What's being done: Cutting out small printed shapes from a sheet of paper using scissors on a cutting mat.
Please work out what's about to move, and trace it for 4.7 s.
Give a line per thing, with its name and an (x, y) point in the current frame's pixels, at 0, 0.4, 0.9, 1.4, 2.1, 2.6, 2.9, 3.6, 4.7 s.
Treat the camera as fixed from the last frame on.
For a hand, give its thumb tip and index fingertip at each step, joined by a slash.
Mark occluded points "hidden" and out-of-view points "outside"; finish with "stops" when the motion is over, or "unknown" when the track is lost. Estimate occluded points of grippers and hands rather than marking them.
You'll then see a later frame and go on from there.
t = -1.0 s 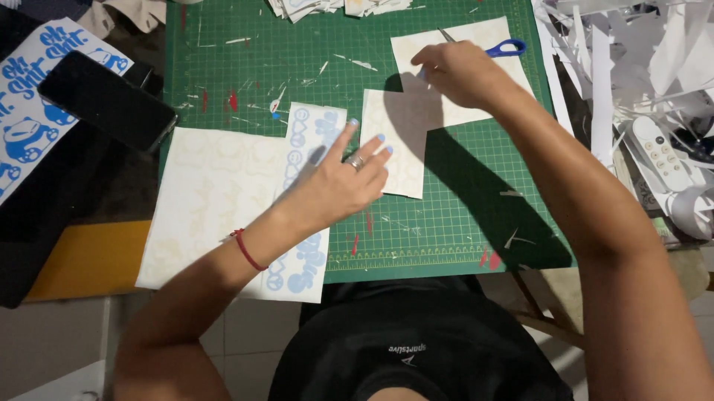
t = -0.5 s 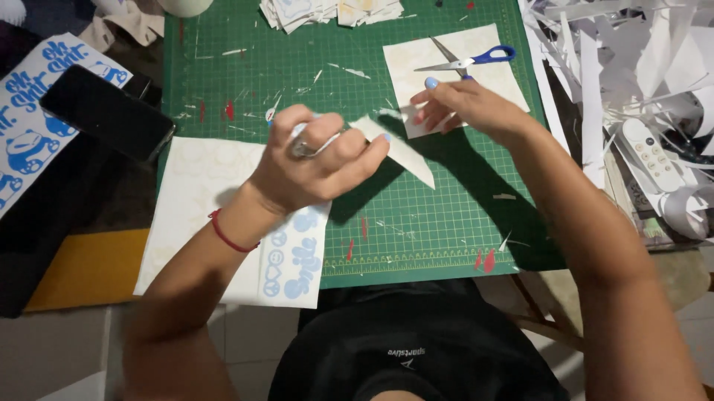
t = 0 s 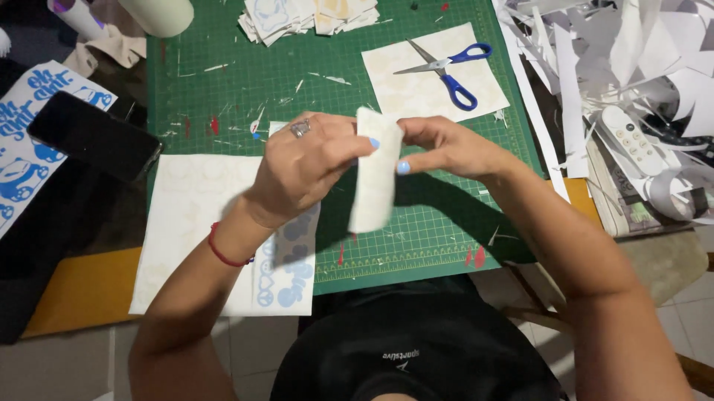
small white sheet with pale printed shapes: (375, 170) (396, 61) (372, 25) (356, 12) (389, 14) (386, 9) (391, 1) (363, 0) (372, 5)
blue-handled scissors: (440, 66) (440, 66) (447, 68) (452, 70) (535, 12) (517, 52) (521, 71) (421, 134) (426, 133)
left hand: (358, 158)/(377, 144) (379, 96)/(382, 75) (347, 27)/outside (326, 15)/outside (354, 38)/outside (344, 29)/outside (376, 72)/(388, 44) (360, 53)/(382, 53) (371, 56)/(390, 38)
right hand: (390, 175)/(379, 158) (430, 84)/(430, 98) (465, 86)/(465, 57) (479, 69)/(479, 80) (448, 58)/(484, 27) (440, 93)/(468, 60) (436, 85)/(476, 58) (395, 176)/(393, 142) (401, 177)/(398, 147)

